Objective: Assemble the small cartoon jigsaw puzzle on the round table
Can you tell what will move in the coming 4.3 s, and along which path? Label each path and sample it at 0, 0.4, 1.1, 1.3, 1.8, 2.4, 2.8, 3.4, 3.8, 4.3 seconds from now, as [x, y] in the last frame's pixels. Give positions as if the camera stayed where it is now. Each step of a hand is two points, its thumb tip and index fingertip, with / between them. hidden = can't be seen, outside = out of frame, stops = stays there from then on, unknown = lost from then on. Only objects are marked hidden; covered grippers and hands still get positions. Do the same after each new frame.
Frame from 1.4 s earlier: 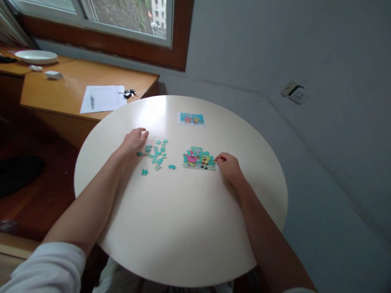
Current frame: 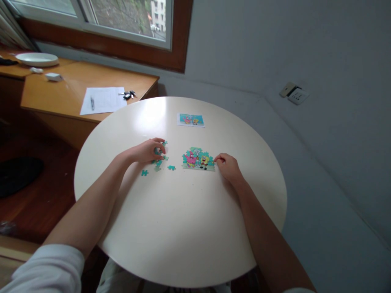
small turquoise jigsaw piece: [166, 159] [166, 159] [169, 160] [170, 160] [177, 156] [185, 158] [187, 158] [196, 159] [207, 152] [207, 154]
left hand: [165, 159]/[164, 156] [165, 159]/[164, 158] [165, 161]/[163, 160] [166, 160]/[164, 160] [175, 156]/[174, 158] [183, 158]/[188, 158] [185, 160]/[192, 159] [186, 164]/[194, 158] [193, 177]/[196, 163] [195, 182]/[197, 169]
right hand: [219, 161]/[214, 163] [219, 161]/[214, 163] [218, 161]/[214, 163] [219, 161]/[214, 163] [218, 160]/[214, 162] [200, 165]/[193, 158] [202, 163]/[195, 154] [202, 161]/[196, 155] [210, 155]/[205, 150] [209, 155]/[204, 151]

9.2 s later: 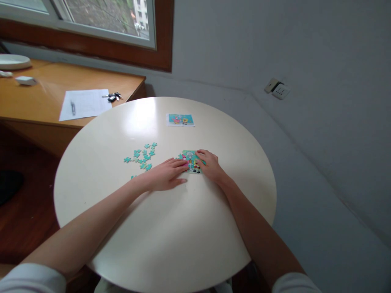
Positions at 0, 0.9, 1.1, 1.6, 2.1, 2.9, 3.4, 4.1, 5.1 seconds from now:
left hand: [185, 181]/[189, 169] [185, 181]/[190, 169] [185, 181]/[189, 168] [176, 163]/[179, 161] [170, 162]/[171, 165] [170, 164]/[171, 167] [170, 164]/[172, 167] [171, 164]/[172, 167] [170, 161]/[171, 163]
right hand: [197, 160]/[192, 154] [198, 153]/[199, 138] [190, 161]/[190, 150] [207, 153]/[202, 153] [212, 163]/[210, 165] [209, 165]/[206, 167] [210, 161]/[203, 164] [213, 149]/[215, 155] [210, 152]/[216, 159]

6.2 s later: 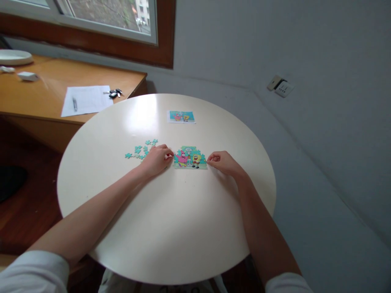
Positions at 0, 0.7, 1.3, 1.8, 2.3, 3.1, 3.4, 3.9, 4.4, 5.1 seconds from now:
right hand: [207, 162]/[207, 163] [206, 163]/[205, 164] [210, 161]/[204, 162] [209, 159]/[202, 162] [209, 159]/[202, 162] [208, 160]/[201, 163] [211, 156]/[203, 159] [211, 155]/[204, 159] [207, 159]/[202, 162] [207, 158]/[201, 162]

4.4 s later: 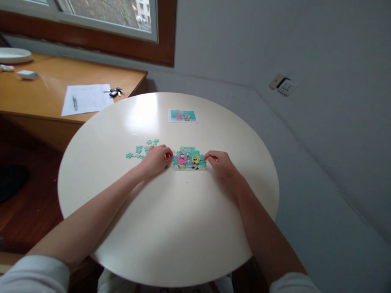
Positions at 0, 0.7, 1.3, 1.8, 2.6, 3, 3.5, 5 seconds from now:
left hand: [169, 157]/[171, 160] [170, 157]/[171, 160] [170, 157]/[171, 160] [170, 157]/[171, 160] [170, 157]/[171, 160] [170, 156]/[171, 160] [169, 157]/[171, 159] [158, 145]/[158, 147]
right hand: [209, 158]/[204, 162] [210, 158]/[203, 162] [211, 156]/[202, 158] [210, 155]/[203, 153] [206, 158]/[198, 153] [208, 156]/[199, 153] [208, 156]/[200, 157] [196, 167]/[195, 151]

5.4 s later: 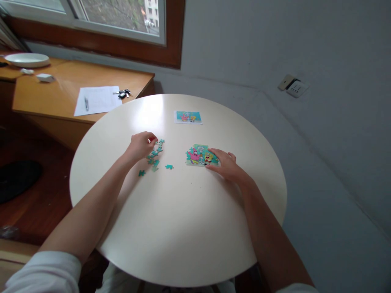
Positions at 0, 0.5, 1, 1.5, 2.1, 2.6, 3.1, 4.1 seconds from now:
left hand: [154, 141]/[158, 143] [147, 141]/[153, 141] [142, 141]/[146, 141] [136, 139]/[141, 139] [137, 138]/[142, 136] [138, 135]/[143, 133] [137, 138]/[145, 135] [137, 134]/[145, 134]

